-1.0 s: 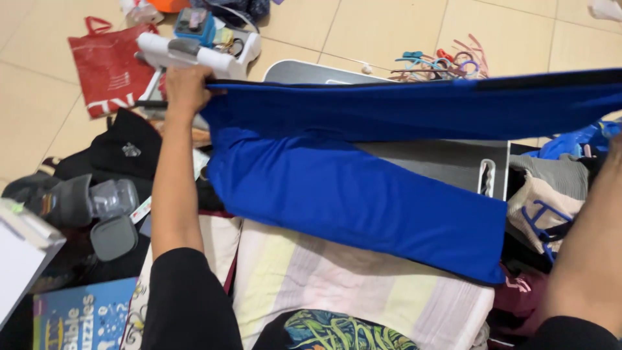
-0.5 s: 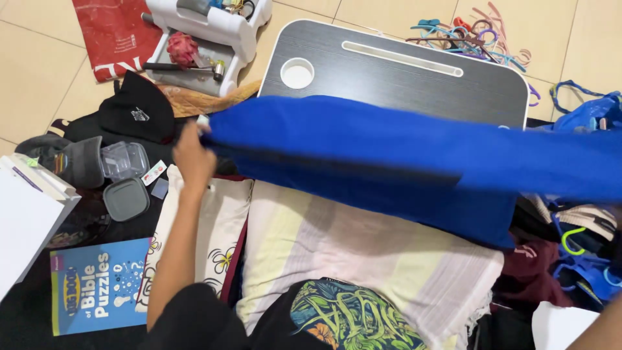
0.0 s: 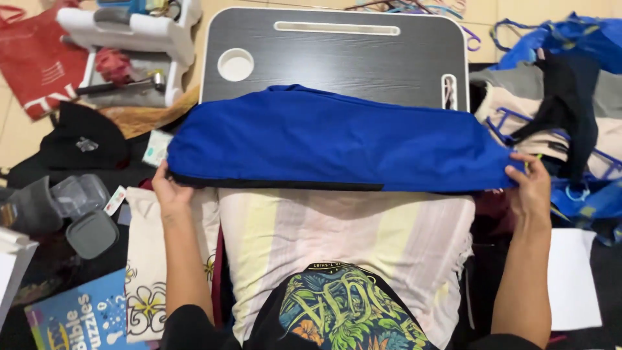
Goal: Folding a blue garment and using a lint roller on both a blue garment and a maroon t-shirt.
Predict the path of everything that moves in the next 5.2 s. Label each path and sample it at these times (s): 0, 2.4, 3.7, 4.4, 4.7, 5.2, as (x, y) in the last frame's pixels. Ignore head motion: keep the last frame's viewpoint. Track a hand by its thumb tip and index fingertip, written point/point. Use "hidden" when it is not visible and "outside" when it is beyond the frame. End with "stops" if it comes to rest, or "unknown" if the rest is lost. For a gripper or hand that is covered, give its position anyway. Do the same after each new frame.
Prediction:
blue pants with black stripe: (340, 144) (375, 123) (339, 138) (334, 132) (334, 133) (338, 128)
left hand: (161, 161)/(176, 151) (221, 135)/(203, 124) (266, 127)/(244, 99) (262, 128)/(240, 99) (261, 128)/(240, 99) (240, 121)/(199, 102)
right hand: (506, 169)/(516, 158) (572, 156)/(576, 152) (346, 90)/(352, 100) (322, 74)/(337, 67) (323, 61)/(327, 59) (314, 55)/(318, 52)

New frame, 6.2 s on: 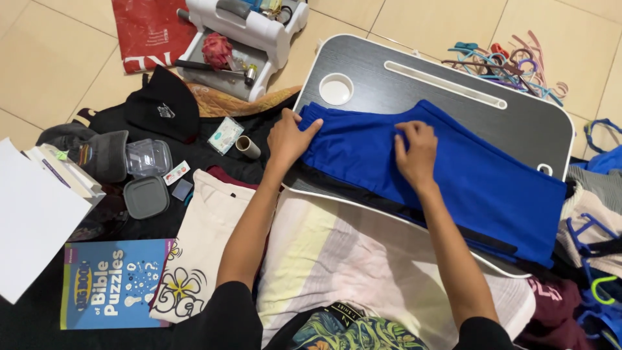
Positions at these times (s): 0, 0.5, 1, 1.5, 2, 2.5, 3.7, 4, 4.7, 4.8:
blue pants with black stripe: (428, 175) (427, 173) (426, 173) (421, 173) (386, 165) (368, 153) (445, 184) (419, 169) (442, 169) (442, 169)
left hand: (320, 123)/(295, 120) (326, 119)/(313, 121) (322, 109)/(314, 102) (306, 136)/(299, 97) (249, 122)/(245, 95) (220, 113)/(216, 85) (451, 139)/(453, 110) (496, 221)/(498, 179) (380, 171)/(376, 132) (380, 170)/(375, 132)
right hand: (399, 136)/(399, 128) (391, 148)/(394, 136) (383, 147)/(395, 123) (379, 142)/(389, 117) (366, 157)/(379, 133) (480, 180)/(500, 162) (411, 175)/(419, 151) (417, 174)/(429, 155) (458, 193)/(468, 174) (495, 202)/(497, 180)

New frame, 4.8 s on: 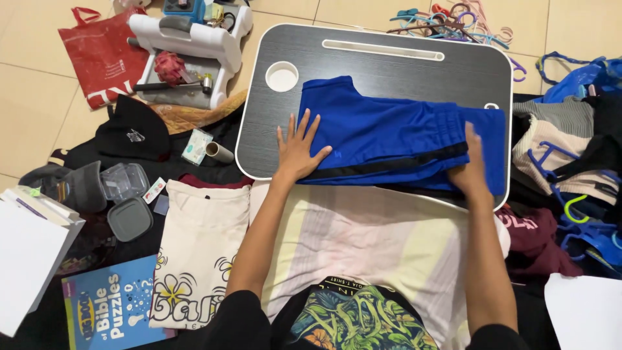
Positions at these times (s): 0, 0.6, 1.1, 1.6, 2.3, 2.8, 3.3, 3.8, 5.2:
blue pants with black stripe: (398, 139) (398, 141) (395, 141) (405, 142) (407, 146) (407, 146) (405, 150) (431, 143) (434, 158)
left hand: (332, 150)/(319, 116) (331, 156)/(316, 117) (340, 148)/(332, 118) (399, 150)/(392, 115) (412, 175)/(404, 126) (407, 176)/(403, 123) (335, 151)/(312, 142) (486, 159)/(476, 128) (419, 210)/(428, 157)
right hand: (451, 156)/(449, 135) (452, 136)/(473, 136) (442, 138)/(442, 135) (473, 146)/(483, 137) (481, 122)/(497, 101) (430, 128)/(416, 115) (431, 124)/(419, 107) (454, 133)/(436, 113) (439, 149)/(467, 124)

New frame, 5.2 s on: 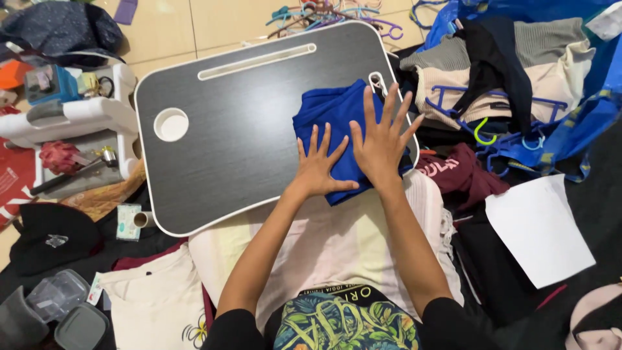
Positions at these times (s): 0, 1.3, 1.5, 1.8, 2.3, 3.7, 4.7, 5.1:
blue pants with black stripe: (348, 138) (345, 152) (365, 159) (441, 185) (495, 249) (476, 254) (531, 265) (476, 264)
white sheet of paper: (537, 229) (537, 229) (537, 229) (537, 229) (537, 229) (587, 250) outside outside
left hand: (356, 189)/(346, 137) (329, 171)/(328, 161) (349, 181)/(359, 175) (416, 214)/(431, 208) (444, 287)/(458, 257) (479, 264)/(491, 237) (473, 188)/(491, 207) (461, 238)/(453, 215)
right hand: (349, 129)/(363, 96) (389, 164)/(403, 155) (412, 180)/(424, 171) (473, 239)/(442, 212) (545, 295)/(541, 272) (591, 292)/outside (585, 317)/outside (506, 302)/(524, 310)

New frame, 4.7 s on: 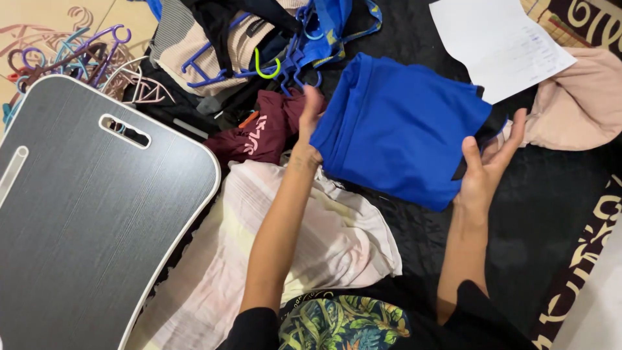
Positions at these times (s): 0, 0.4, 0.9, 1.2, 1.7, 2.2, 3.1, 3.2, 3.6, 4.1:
blue pants with black stripe: (400, 128) (384, 147) (378, 150) stops
maroon t-shirt: (258, 131) (258, 131) (258, 131) (258, 131) (258, 131) (258, 131) (255, 139) (235, 138) (103, 231) (149, 248)
light blue hanger: hidden hidden hidden hidden hidden hidden hidden hidden (35, 276) (91, 245)
orange clothespin: (249, 120) (249, 120) (249, 120) (249, 120) (249, 120) (249, 120) (147, 188) (134, 197) (78, 235) (94, 236)
left hand: (317, 99)/(349, 97) (356, 138)/(340, 121) (372, 131)/(361, 98) (402, 143)/(406, 114) (404, 140)/(407, 114) (349, 154)/(342, 122) (206, 174)/(149, 153) (186, 188)/(118, 169) (123, 253)/(82, 247) (148, 302)/(125, 300)
right hand: (460, 138)/(516, 116) (427, 155)/(445, 147) (444, 152)/(474, 138) (400, 148)/(414, 125) (404, 143)/(413, 119) (412, 129)/(430, 103) (273, 136)/(261, 105) (261, 144)/(252, 122) (150, 229)/(109, 240) (164, 231)/(161, 218)

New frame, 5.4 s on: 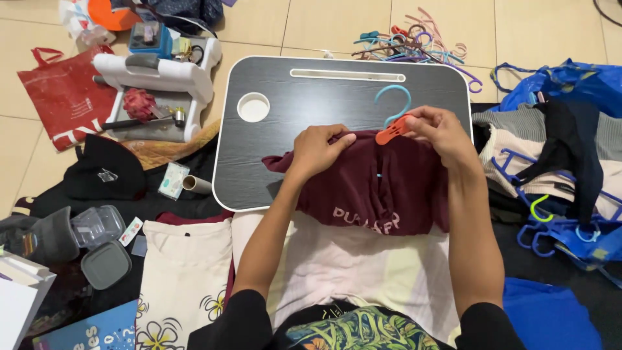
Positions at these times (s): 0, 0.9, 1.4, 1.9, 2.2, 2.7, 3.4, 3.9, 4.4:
maroon t-shirt: (369, 185) (367, 181) (363, 181) (357, 172) (368, 176) (365, 180) (363, 190) stops
light blue hanger: (386, 131) (373, 130) (370, 129) (381, 109) (377, 101) (359, 121) (375, 113) (433, 65) (419, 78)
orange clothespin: (394, 130) (446, 101) hidden hidden hidden hidden (465, 157) (498, 119) (472, 120)
left hand: (353, 137)/(349, 135) (341, 135)/(337, 133) (338, 131)/(335, 131) (255, 110)/(255, 112) (287, 116)/(269, 92) (303, 115)/(308, 106) (320, 107)/(317, 101) (378, 44)/(373, 46) (373, 63)/(373, 60)
right hand: (408, 121)/(403, 120) (465, 97)/(454, 91) (398, 135)/(403, 122) (455, 126)/(458, 123) (447, 125)/(452, 120) (441, 137)/(446, 130) (452, 128)/(444, 125) (502, 90)/(496, 88) (473, 95)/(470, 93)

